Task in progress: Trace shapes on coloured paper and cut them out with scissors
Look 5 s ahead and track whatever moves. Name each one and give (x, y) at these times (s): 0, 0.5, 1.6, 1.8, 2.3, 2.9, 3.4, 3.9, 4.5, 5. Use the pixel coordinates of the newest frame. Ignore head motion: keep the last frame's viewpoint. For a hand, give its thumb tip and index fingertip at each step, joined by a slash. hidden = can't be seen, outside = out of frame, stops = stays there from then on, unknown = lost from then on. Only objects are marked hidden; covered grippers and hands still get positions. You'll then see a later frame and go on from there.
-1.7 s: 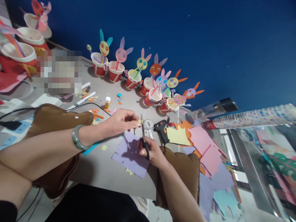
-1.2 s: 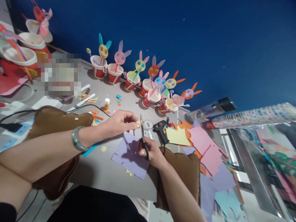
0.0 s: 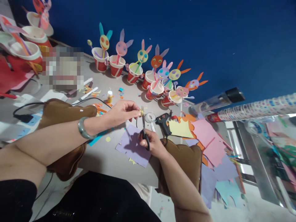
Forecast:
small yellow paper piece: (142, 112) (142, 113) (140, 106) (140, 103) (141, 108) (144, 117) stops
left hand: (141, 114)/(139, 115) (141, 114)/(139, 116) (139, 106)/(137, 110) (139, 104)/(136, 106) (141, 111)/(137, 112) (143, 118)/(140, 119) (144, 120)/(140, 122) (144, 120)/(139, 122) (143, 120)/(139, 120) (143, 120)/(138, 119)

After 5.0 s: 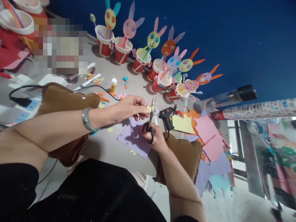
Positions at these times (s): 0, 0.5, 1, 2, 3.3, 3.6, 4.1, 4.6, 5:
small yellow paper piece: (149, 109) (150, 108) (150, 108) (148, 107) (148, 105) (148, 104) (148, 103) stops
left hand: (150, 112)/(144, 111) (149, 109)/(144, 109) (152, 106)/(147, 110) (147, 110)/(144, 109) (147, 107)/(144, 107) (147, 107)/(144, 106) (146, 104)/(144, 104) (146, 103)/(144, 103) (145, 102)/(144, 101)

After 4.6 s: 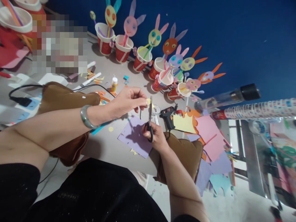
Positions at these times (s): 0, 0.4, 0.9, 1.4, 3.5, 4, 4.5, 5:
black-handled scissors: (150, 120) (150, 119) (149, 120) (152, 118) (150, 116) (150, 116) (153, 116) (160, 119)
small yellow paper piece: (148, 102) (148, 100) (147, 99) (147, 98) hidden hidden (136, 127) (147, 124)
right hand: (143, 133)/(146, 134) (143, 133)/(146, 133) (142, 132)/(145, 133) (144, 130)/(146, 133) (137, 122)/(147, 127) (138, 123)/(147, 128) (141, 121)/(147, 128) (144, 123)/(148, 123)

